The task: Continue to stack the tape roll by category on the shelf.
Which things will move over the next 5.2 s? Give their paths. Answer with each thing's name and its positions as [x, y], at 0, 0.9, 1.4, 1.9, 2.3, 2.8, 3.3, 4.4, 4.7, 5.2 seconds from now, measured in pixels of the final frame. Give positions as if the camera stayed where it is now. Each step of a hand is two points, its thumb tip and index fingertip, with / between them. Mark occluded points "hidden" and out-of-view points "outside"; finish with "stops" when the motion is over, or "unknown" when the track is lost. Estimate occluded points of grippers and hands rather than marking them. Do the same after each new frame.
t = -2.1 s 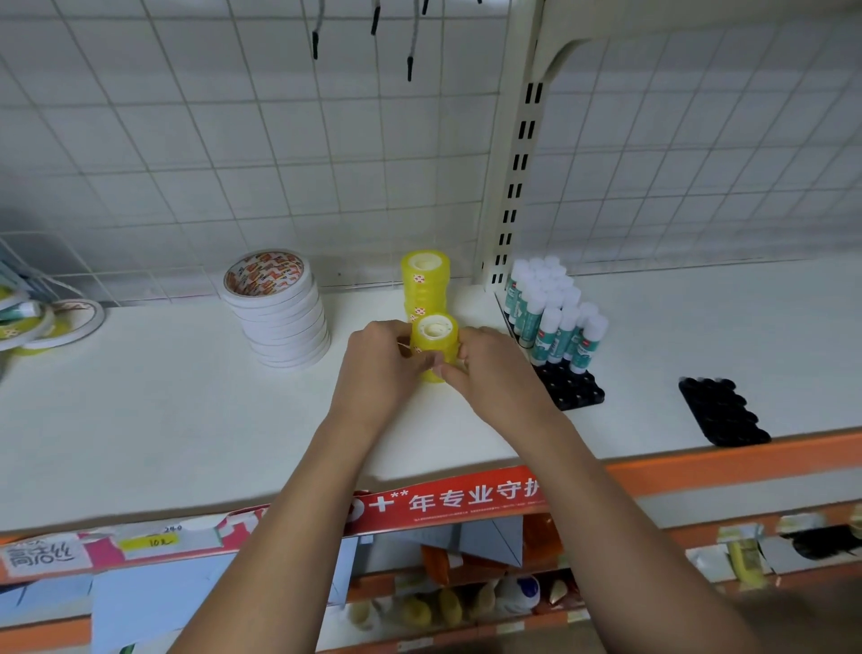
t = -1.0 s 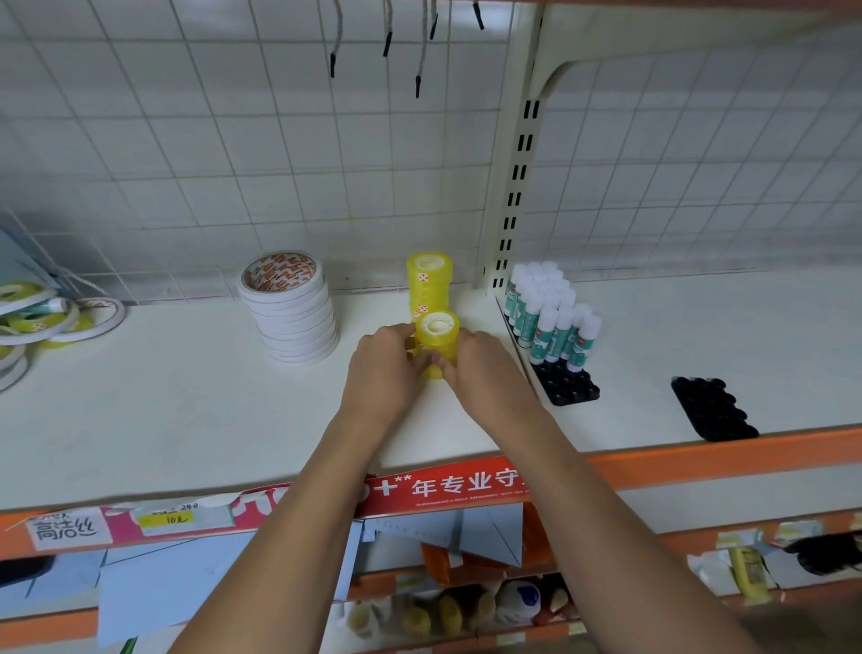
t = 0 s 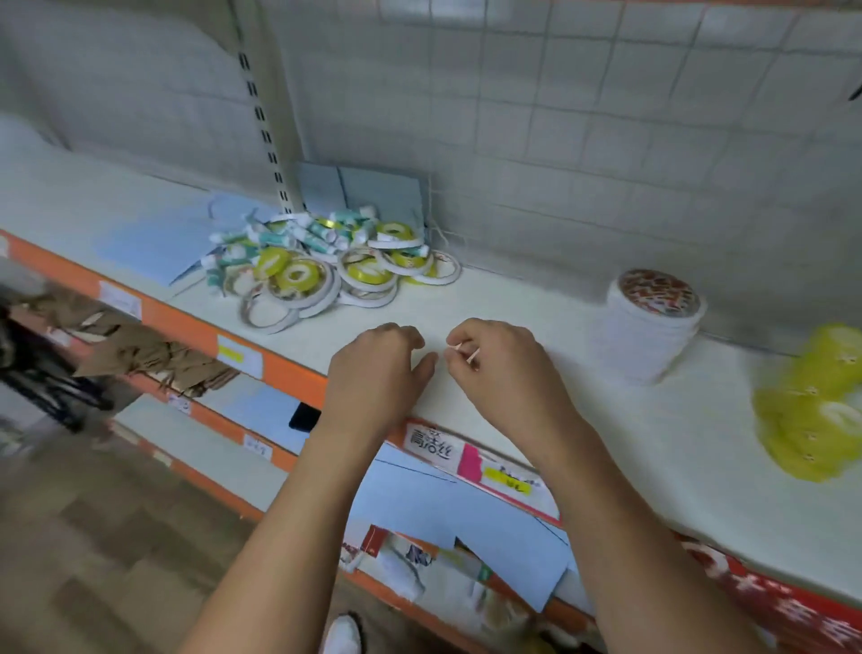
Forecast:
yellow tape roll: [299, 276] [299, 276] [318, 284] [367, 295] [561, 373] outside [840, 413] [861, 431] [861, 434] outside
yellow tape roll: [273, 262] [273, 262] [266, 265] [314, 262] [501, 336] [763, 423] [811, 382] outside stops
left hand: [435, 349]/[422, 337] [272, 268]/[280, 246] [271, 281]/[269, 268] [315, 279]/[310, 269] [508, 356]/[510, 322] [786, 442]/[771, 397] [825, 403]/[809, 364] [861, 424]/[832, 401] [858, 441]/[844, 405] [735, 458]/[708, 442]
right hand: [450, 347]/[448, 338] [287, 274]/[287, 268] [277, 290]/[295, 283] [324, 302]/[344, 281] [526, 383]/[549, 351] [829, 455]/[854, 415] [810, 427]/[856, 380] [849, 442]/outside [832, 458]/[856, 437] [759, 472]/[753, 468]

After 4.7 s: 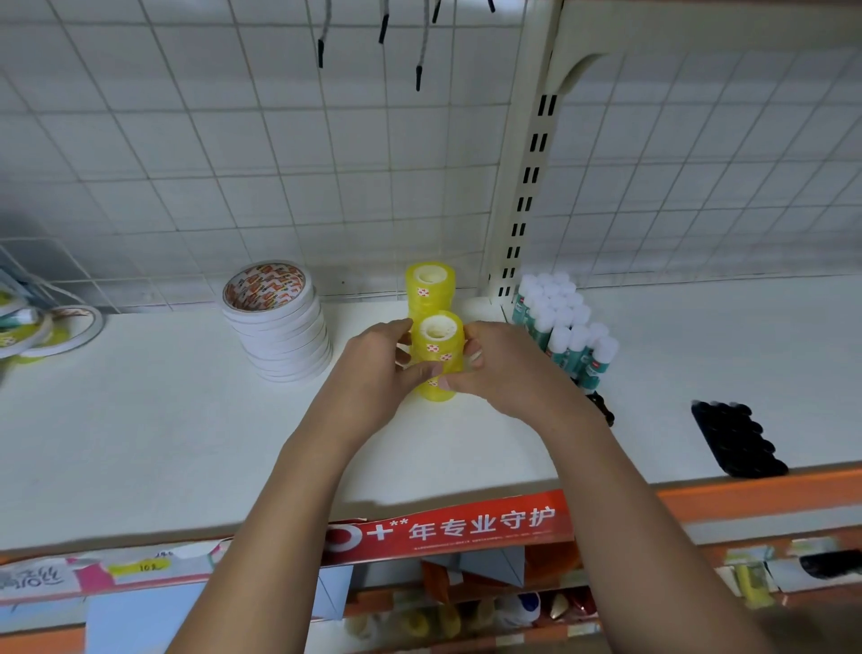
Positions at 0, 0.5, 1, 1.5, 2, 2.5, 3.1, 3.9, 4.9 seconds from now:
white tape roll: outside outside outside outside outside outside [245, 455] [223, 281] [232, 293]
white tape roll: outside outside outside outside outside outside [131, 459] [101, 339] [217, 273]
left hand: [441, 363]/[433, 335] [359, 423]/[349, 413] outside outside outside outside [161, 496]/[186, 409] [144, 367]/[167, 310] [243, 318]/[255, 237]
right hand: [436, 383]/[457, 354] [373, 428]/[378, 423] outside outside outside outside [206, 487]/[237, 406] [205, 315]/[216, 270] [247, 326]/[293, 290]

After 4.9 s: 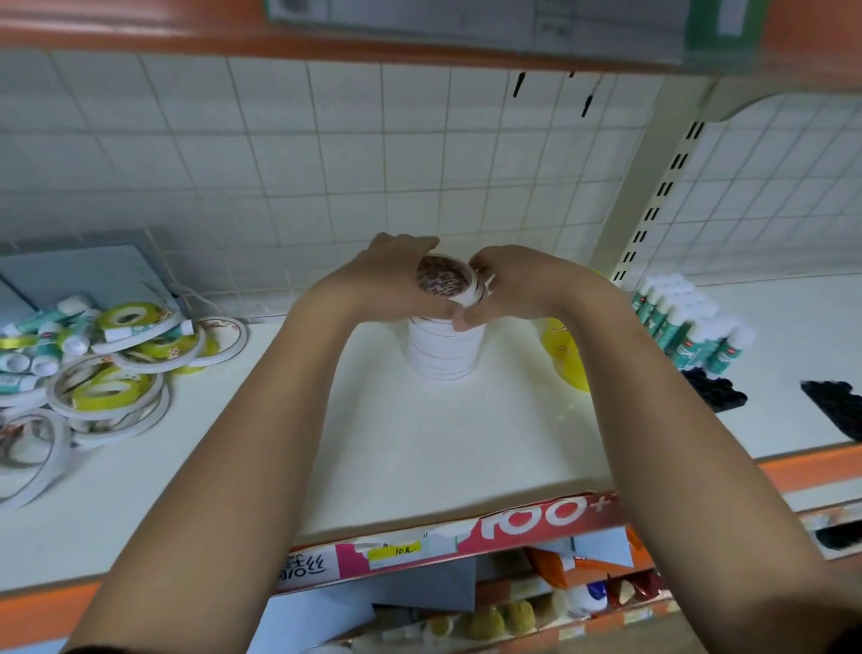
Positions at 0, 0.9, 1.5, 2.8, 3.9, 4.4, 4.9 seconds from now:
left hand: [463, 318]/[434, 246] [475, 315]/[439, 290] [472, 330]/[445, 288] [68, 504]/[48, 486] outside outside outside
right hand: [452, 325]/[470, 293] [469, 321]/[480, 300] [469, 338]/[494, 312] [94, 493]/[105, 488] outside outside outside

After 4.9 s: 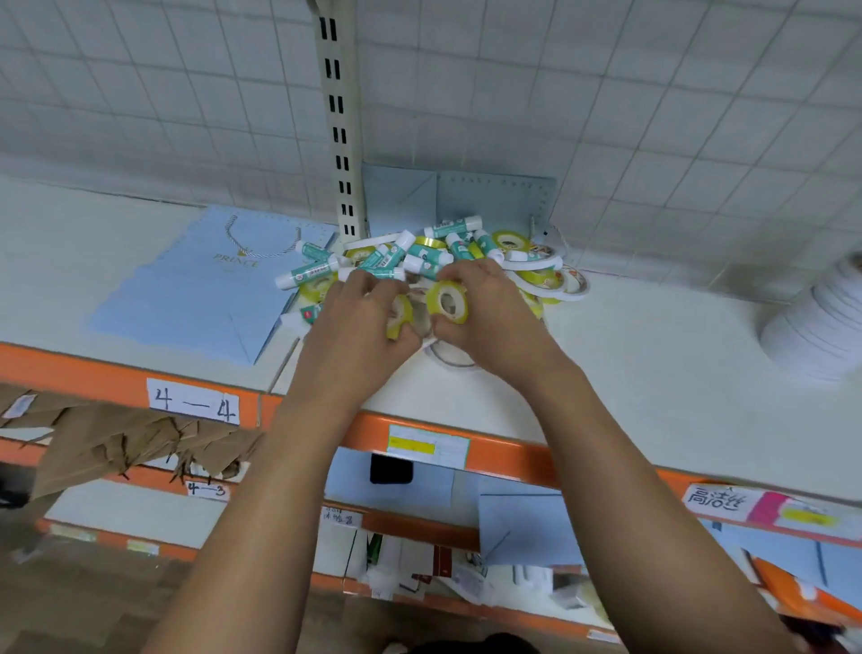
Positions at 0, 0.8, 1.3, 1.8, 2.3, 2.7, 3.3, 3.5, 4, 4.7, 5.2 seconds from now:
yellow tape roll: [448, 302] outside outside outside outside outside outside stops
yellow tape roll: [399, 316] outside outside outside outside outside outside stops
left hand: [411, 326]/[404, 286] outside outside outside outside outside outside outside outside [733, 491]/[687, 453] [472, 464]/[446, 433]
right hand: [434, 327]/[440, 277] outside outside outside outside outside outside outside outside [761, 504]/[717, 449] [497, 443]/[484, 441]

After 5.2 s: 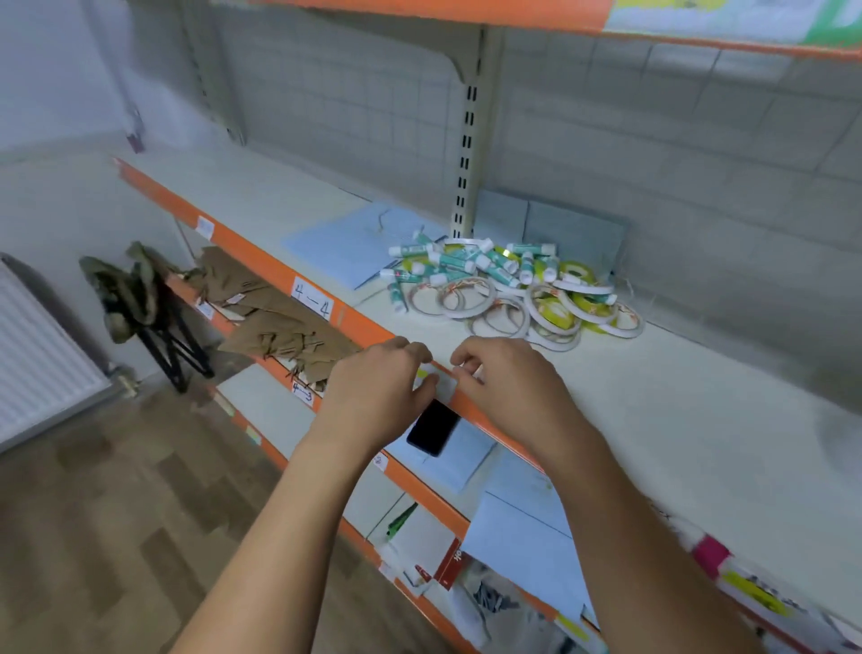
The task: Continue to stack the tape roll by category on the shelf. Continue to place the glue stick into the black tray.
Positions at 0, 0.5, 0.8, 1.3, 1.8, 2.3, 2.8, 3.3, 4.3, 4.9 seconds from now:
green and white glue stick: [397, 297] [397, 297] [397, 297] [408, 301] [425, 285] [581, 393] outside outside outside outside
green and white glue stick: hidden [450, 260] [450, 260] [439, 257] [449, 261] [620, 422] outside outside outside outside
left hand: [435, 367]/[432, 350] [371, 319]/[377, 319] [370, 292]/[393, 288] [388, 287]/[413, 286] [404, 282]/[431, 265] [552, 381]/[583, 374] outside outside outside outside
right hand: [460, 366]/[455, 365] [412, 319]/[406, 320] [424, 295]/[417, 305] [449, 258]/[446, 247] [455, 272]/[454, 248] [618, 435]/[625, 403] outside outside outside outside

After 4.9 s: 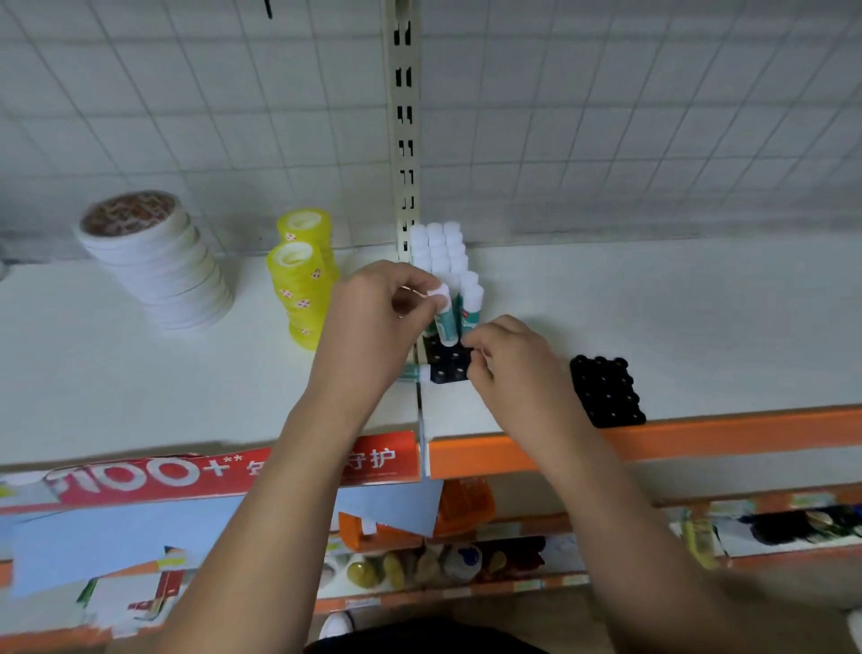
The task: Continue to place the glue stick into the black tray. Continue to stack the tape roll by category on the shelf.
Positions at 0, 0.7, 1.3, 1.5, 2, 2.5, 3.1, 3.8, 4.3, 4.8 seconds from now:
green and white glue stick: [411, 373] [408, 373] [406, 373] [405, 373] [410, 368] [413, 326] [435, 320] [432, 317] [373, 342] hidden
left hand: [441, 298]/[438, 290] [459, 311]/[460, 310] [425, 322]/[426, 304] [402, 375]/[407, 349] [405, 367]/[411, 343] [413, 321]/[412, 285] [435, 316]/[433, 300] [433, 321]/[420, 284] [123, 387]/[116, 388] outside
right hand: [477, 349]/[462, 337] [475, 388]/[456, 377] [474, 370]/[457, 373] [463, 364]/[452, 361] [435, 368]/[425, 353] [446, 367]/[442, 352] [465, 380]/[442, 365] [456, 369]/[441, 355] [160, 399]/[160, 386] outside

